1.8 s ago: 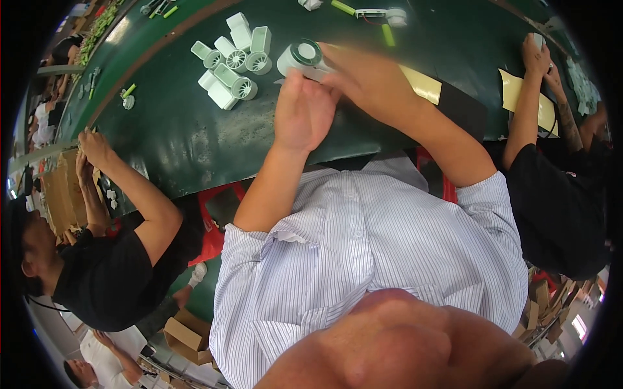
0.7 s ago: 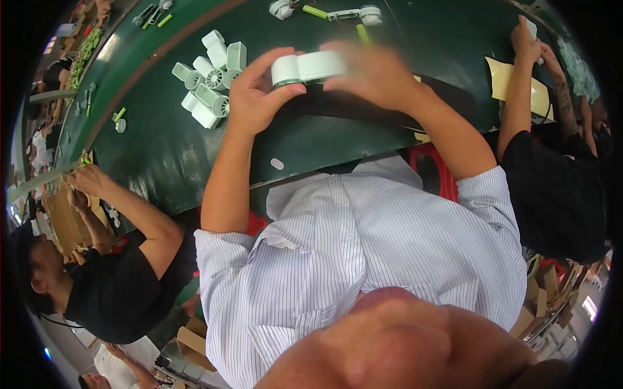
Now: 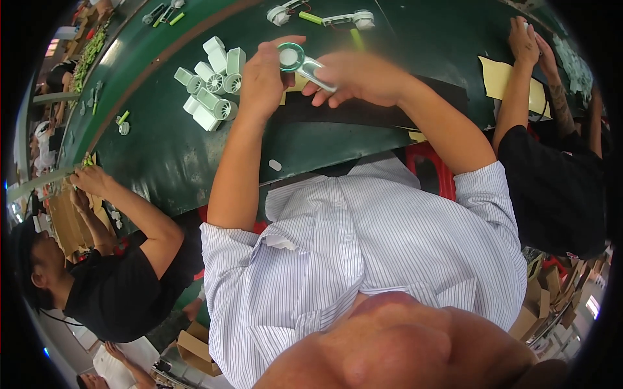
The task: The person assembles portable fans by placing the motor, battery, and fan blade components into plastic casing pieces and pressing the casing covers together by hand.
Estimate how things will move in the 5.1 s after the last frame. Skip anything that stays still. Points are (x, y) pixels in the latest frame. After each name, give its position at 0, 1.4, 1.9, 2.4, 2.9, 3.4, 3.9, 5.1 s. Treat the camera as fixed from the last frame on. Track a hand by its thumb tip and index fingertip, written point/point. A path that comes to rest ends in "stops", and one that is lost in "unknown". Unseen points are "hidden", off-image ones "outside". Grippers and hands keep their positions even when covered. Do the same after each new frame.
mint portable fan with green ring: (303, 66) outside outside outside outside hidden hidden hidden
mint fan casing with round grille: (234, 70) (234, 70) (234, 70) (234, 70) (234, 70) (234, 70) (234, 70) (231, 3)
fan motor cover with wired green battery: hidden hidden hidden hidden outside outside (314, 2) outside
fan motor cover with wired green battery: hidden outside outside outside outside outside (353, 19) (331, 40)
left hand: (267, 40)/(299, 43) (276, 70)/(297, 69) (279, 77)/(297, 72) (276, 76)/(294, 70) (275, 73)/(293, 67) (283, 79)/(299, 74) (305, 86)/(320, 81) outside
right hand: (319, 68)/(310, 77) outside outside outside outside outside outside outside

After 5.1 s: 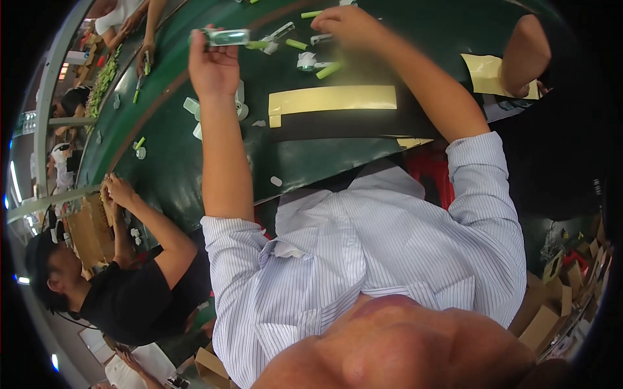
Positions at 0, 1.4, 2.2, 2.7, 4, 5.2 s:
mint fan casing with round grille: (224, 38) (287, 107) (297, 111) (302, 113) (286, 83) (278, 107)
fan motor cover with wired green battery: (336, 8) (305, 97) (360, 144) (355, 149) (314, 141) (291, 160)
left hand: (192, 34)/(208, 26) (284, 117)/(276, 100) (304, 123)/(290, 93) (306, 125)/(294, 92) (298, 104)/(284, 85) (268, 128)/(265, 120)
right hand: (319, 21)/(314, 22) (326, 98)/(321, 89) (315, 114)/(331, 106) (326, 116)/(329, 111) (293, 84)/(289, 64) (292, 129)/(288, 124)

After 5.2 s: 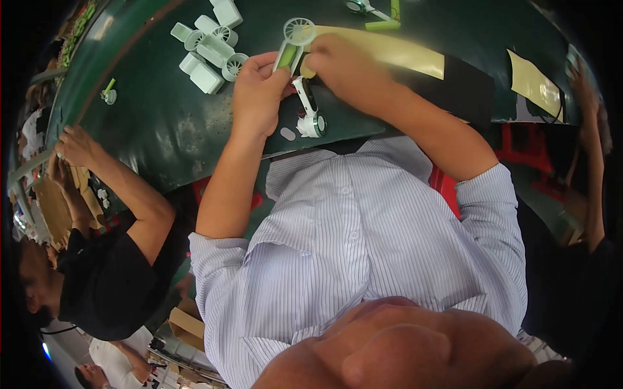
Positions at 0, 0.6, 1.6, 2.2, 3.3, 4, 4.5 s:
mint fan casing with round grille: (294, 45) (300, 34) (288, 32) (321, 146) (318, 51) (323, 52) (321, 57)
fan motor cover with wired green battery: (308, 110) (306, 102) (310, 95) (295, 184) (316, 100) (321, 105) (328, 105)
left hand: (286, 66)/(280, 57) (291, 54)/(287, 46) (281, 64)/(292, 57) (290, 152)/(303, 128) (313, 53)/(317, 45) (317, 58)/(327, 50) (319, 58)/(324, 53)
right hand: (317, 72)/(312, 66) (356, 33)/(344, 20) (341, 59)/(323, 54) (371, 62)/(351, 43) (325, 37)/(314, 32) (335, 39)/(321, 17) (340, 49)/(329, 26)

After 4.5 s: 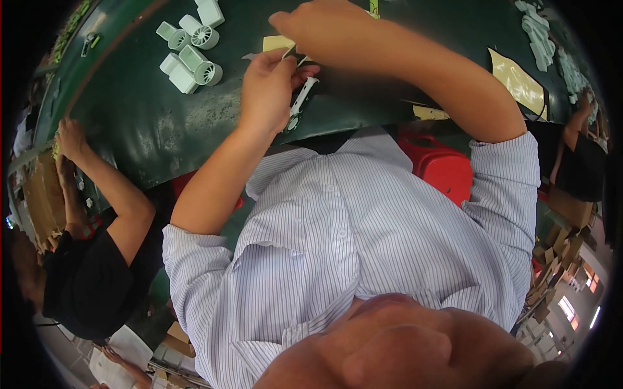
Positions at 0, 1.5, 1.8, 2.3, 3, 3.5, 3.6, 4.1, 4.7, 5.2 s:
mint fan casing with round grille: (295, 54) (302, 21) (296, 24) (297, 25) (303, 23) (262, 18) (250, 18) (266, 27) (265, 43) (271, 34)
fan motor cover with wired green battery: (302, 101) (306, 95) (303, 94) (307, 95) (310, 94) (293, 90) (290, 88) (325, 87) (338, 5) (312, 2)
small black foam pad: hidden hidden hidden hidden hidden (264, 30) (254, 32) (272, 49) (286, 42) (291, 39)
left hand: (294, 55)/(299, 51) (287, 45)/(297, 35) (287, 44)/(292, 39) (293, 45)/(291, 42) (296, 45)/(287, 38) (268, 37)/(279, 26) (255, 31)/(271, 22) (265, 51)/(303, 23) (308, 57)/(292, 29) (312, 42)/(280, 16)
right hand: (313, 46)/(303, 24) (295, 38)/(296, 21) (288, 42)/(297, 14) (291, 39)/(295, 22) (302, 40)/(297, 18) (308, 7)/outside (340, 17)/(323, 33) (324, 52)/(302, 62) (340, 31)/(327, 12) (318, 29)/(306, 5)

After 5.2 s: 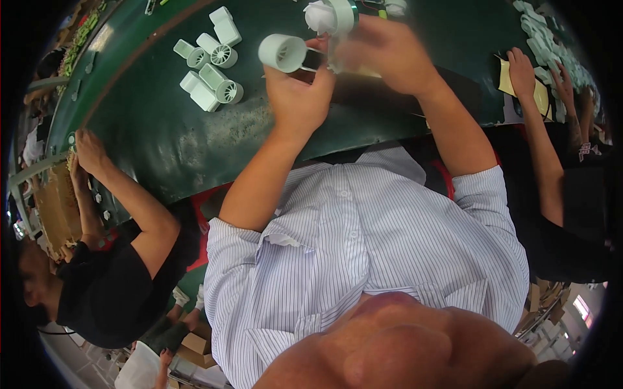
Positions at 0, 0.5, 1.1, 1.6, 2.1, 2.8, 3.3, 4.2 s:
fan motor cover with wired green battery: (332, 24) (339, 26) (333, 30) (315, 34) (302, 33) (305, 24) (307, 30) (304, 48)
left hand: (331, 62)/(300, 37) (332, 72)/(317, 41) (325, 69)/(309, 47) (319, 67)/(308, 47) (317, 66)/(304, 42) (297, 49)/(298, 35) (304, 60)/(294, 37) (292, 58)/(295, 38)
right hand: (340, 51)/(326, 27) (347, 58)/(342, 29) (337, 53)/(334, 27) (330, 56)/(335, 32) (325, 59)/(325, 30) (322, 48)/(322, 32) (318, 54)/(314, 36) (311, 71)/(314, 49)

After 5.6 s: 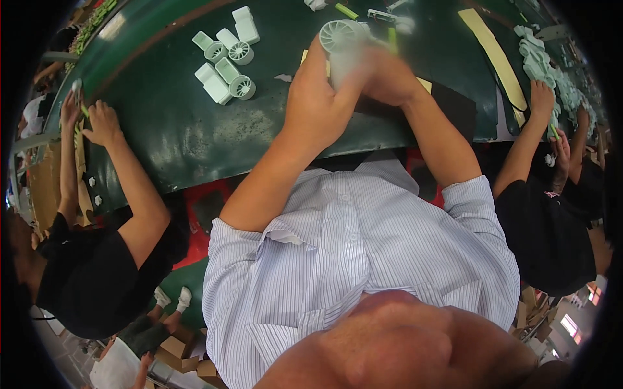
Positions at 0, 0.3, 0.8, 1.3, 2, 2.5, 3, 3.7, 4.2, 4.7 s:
mint fan casing with round grille: (342, 49) (340, 51) (319, 58) (313, 57) (325, 70) (322, 71) (320, 67) (319, 65) (325, 72) (322, 75)
fan motor cover with wired green battery: (362, 39) (359, 37) (335, 45) (313, 53) (318, 85) (316, 85) (316, 83) (320, 81) (316, 85) (314, 88)
left hand: (364, 66)/(349, 39) (357, 68)/(342, 44) (325, 67)/(302, 34) (298, 41)/(302, 35) (323, 91)/(312, 47) (328, 87)/(302, 49) (324, 74)/(305, 47) (296, 71)/(295, 40) (335, 91)/(313, 55) (329, 95)/(312, 54)
right hand: (359, 55)/(338, 57) (351, 58)/(335, 62) (337, 72)/(336, 57) (334, 69)/(329, 51) (344, 99)/(339, 55) (341, 101)/(332, 58) (336, 99)/(336, 59) (336, 99)/(334, 53) (343, 93)/(337, 60) (343, 92)/(336, 58)

